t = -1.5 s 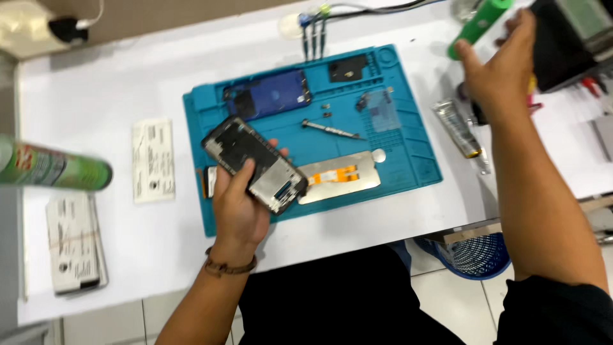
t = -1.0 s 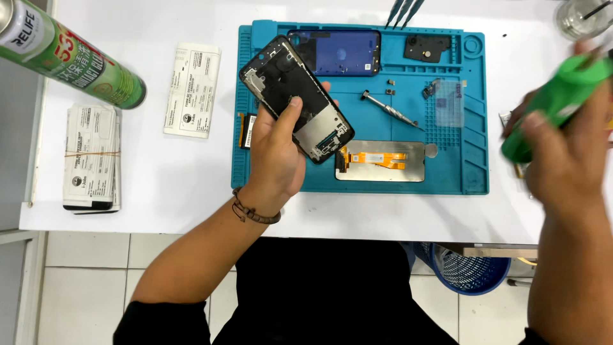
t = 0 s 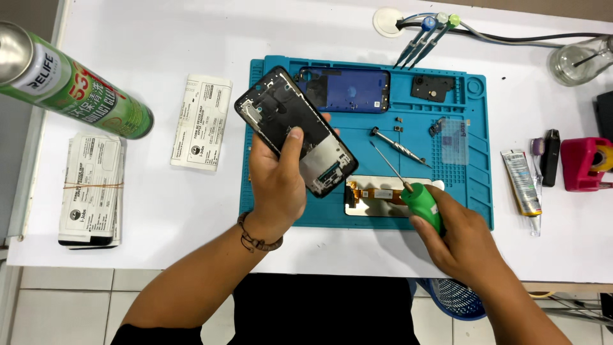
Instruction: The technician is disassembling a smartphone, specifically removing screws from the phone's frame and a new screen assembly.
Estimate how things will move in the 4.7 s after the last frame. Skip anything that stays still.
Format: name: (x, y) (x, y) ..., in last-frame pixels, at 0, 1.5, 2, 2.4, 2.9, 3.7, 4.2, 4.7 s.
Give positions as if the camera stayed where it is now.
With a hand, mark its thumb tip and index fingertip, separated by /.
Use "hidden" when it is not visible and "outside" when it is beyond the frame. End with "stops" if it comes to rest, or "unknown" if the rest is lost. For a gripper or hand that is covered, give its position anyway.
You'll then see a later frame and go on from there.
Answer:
black and silver phone frame: (296, 132) (310, 139) (311, 139) (312, 139) (322, 147) (331, 155) (332, 157) (343, 167)
green electric rotary tool with metal shaft: (420, 203) (397, 193) (397, 193) (395, 192) (394, 188) (390, 177) (388, 170) (422, 164)
left hand: (297, 129)/(295, 104) (313, 138)/(317, 124) (315, 137)/(316, 122) (315, 135)/(318, 120) (325, 143)/(326, 128) (333, 152)/(339, 146) (330, 155)/(337, 147) (350, 165)/(359, 151)
right hand: (416, 221)/(420, 187) (395, 206)/(399, 177) (391, 206)/(399, 176) (389, 205)/(397, 173) (387, 202)/(395, 171) (379, 191)/(390, 161) (379, 183)/(391, 154) (417, 178)/(425, 147)

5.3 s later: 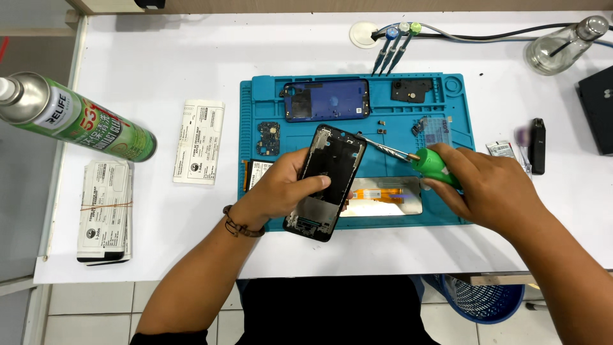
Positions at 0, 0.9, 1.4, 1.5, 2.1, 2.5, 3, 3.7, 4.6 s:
black and silver phone frame: (325, 183) (331, 193) (331, 202) (330, 203) (324, 204) (325, 139) (281, 135) stops
green electric rotary tool with metal shaft: (432, 166) (421, 166) (425, 169) (424, 169) (391, 154) (401, 125) (374, 153) (411, 174) (395, 170)
left hand: (331, 180)/(344, 166) (337, 191)/(350, 181) (341, 203)/(355, 202) (339, 206)/(353, 205) (337, 203)/(342, 207) (224, 123)/(317, 121) (289, 134)/(275, 111) (291, 136)/(280, 117) (294, 137)/(286, 117)
right hand: (430, 183)/(439, 148) (419, 182)/(424, 150) (424, 182)/(428, 151) (424, 182)/(427, 152) (375, 179)/(374, 144) (379, 135)/(381, 113) (359, 168)/(358, 146) (408, 193)/(410, 158) (390, 187)/(393, 154)

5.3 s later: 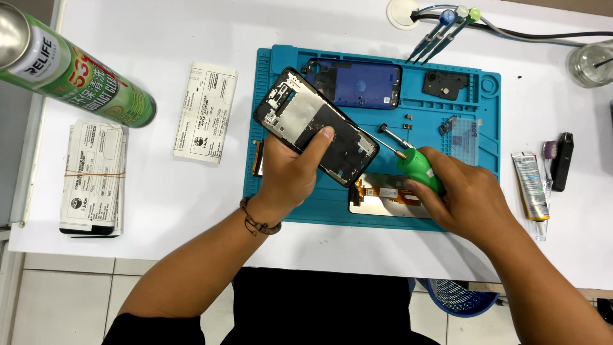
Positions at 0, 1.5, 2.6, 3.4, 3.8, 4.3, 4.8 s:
black and silver phone frame: (316, 127) (329, 137) (339, 157) (345, 164) (346, 166) (347, 173) (342, 176)
green electric rotary tool with metal shaft: (419, 169) (404, 156) (416, 164) (428, 155) (433, 153) (448, 156) (459, 162)
left hand: (329, 130)/(325, 115) (340, 140)/(341, 132) (353, 163)/(355, 142) (357, 167)/(360, 142) (357, 170)/(360, 142) (356, 178)/(361, 150) (351, 184)/(357, 165)
right hand: (411, 185)/(419, 154) (398, 170)/(402, 139) (408, 184)/(411, 149) (419, 174)/(429, 136) (425, 170)/(435, 135) (441, 174)/(453, 135) (453, 180)/(462, 142)

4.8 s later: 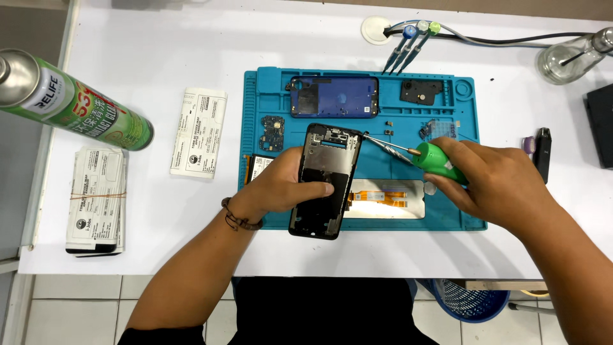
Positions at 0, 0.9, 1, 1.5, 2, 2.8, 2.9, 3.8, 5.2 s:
black and silver phone frame: (325, 181) (324, 192) (323, 193) (325, 195) (321, 200) (316, 169) (310, 168) (358, 266) (356, 270)
green electric rotary tool with metal shaft: (436, 161) (425, 159) (423, 159) (417, 157) (414, 155) (400, 163) (393, 182) (383, 292) (379, 295)
left hand: (333, 188)/(339, 170) (330, 200)/(343, 184) (331, 201)/(342, 184) (331, 203)/(342, 187) (327, 209)/(341, 190) (323, 175)/(337, 141) (320, 168)/(330, 136) (371, 267)/(391, 241) (370, 270)/(388, 243)
right hand: (432, 179)/(437, 142) (424, 177)/(428, 141) (423, 176)/(426, 141) (417, 174)/(420, 140) (413, 170)/(417, 135) (408, 165)/(381, 143) (402, 182)/(372, 160) (406, 204)/(395, 201) (380, 216)/(379, 217)

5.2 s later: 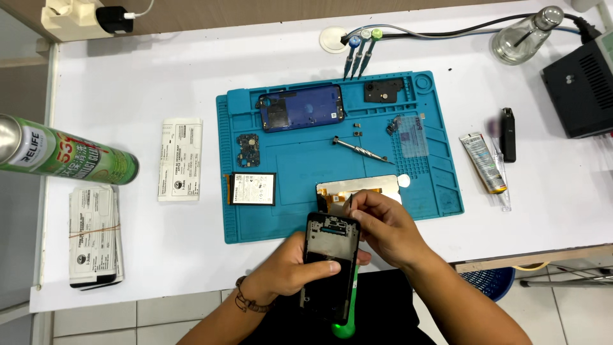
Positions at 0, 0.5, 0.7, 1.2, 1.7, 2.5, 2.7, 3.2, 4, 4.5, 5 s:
black and silver phone frame: (329, 267) (333, 268) (333, 269) (329, 273) (327, 276) (326, 275) (326, 275) (329, 271) (345, 222) (324, 202) (334, 175)
green electric rotary tool with metal shaft: (352, 287) (357, 291) (356, 291) (352, 295) (351, 295) (348, 295) (348, 295) (347, 293) (372, 257) (363, 204) (377, 180)
left hand: (340, 265)/(358, 238) (343, 269)/(350, 258) (343, 269)/(351, 258) (340, 272)/(349, 261) (338, 275)/(359, 261) (337, 275)/(357, 263) (338, 274)/(356, 262) (338, 271)/(358, 258) (357, 220)/(366, 198) (320, 194)/(330, 182) (254, 232)/(259, 231)
right hand: (352, 214)/(352, 215) (354, 205)/(354, 210) (354, 202)/(352, 208) (351, 201)/(348, 207) (347, 202)/(344, 208) (345, 208)/(348, 213) (345, 203)/(346, 211) (506, 232)/(504, 242) (526, 250)/(530, 242) (363, 226)/(352, 201) (373, 203)/(369, 191)

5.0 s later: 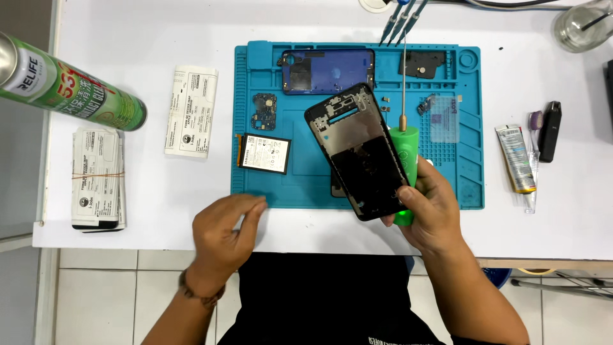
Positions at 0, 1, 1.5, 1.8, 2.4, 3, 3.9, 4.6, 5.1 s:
black and silver phone frame: (357, 151) (291, 116) (274, 118) (276, 120) (280, 124) (287, 126) (300, 137) (307, 140) (309, 148)
green electric rotary tool with metal shaft: (405, 163) (416, 176) (407, 183) (409, 180) (407, 174) (398, 165) (384, 154) (374, 147) (375, 144)
left hand: (261, 202)/(267, 201) (298, 124)/(283, 97) (280, 122)/(259, 96) (278, 125)/(261, 100) (283, 128)/(271, 103) (290, 132)/(279, 104) (300, 141)/(295, 114) (304, 143)/(299, 120) (308, 147)/(305, 127)
right hand: (397, 188)/(393, 174) (415, 190)/(407, 172) (401, 196)/(405, 170) (407, 193)/(411, 168) (403, 189)/(407, 164) (393, 181)/(397, 154) (378, 171)/(383, 141) (368, 161)/(375, 134) (367, 158)/(376, 131)

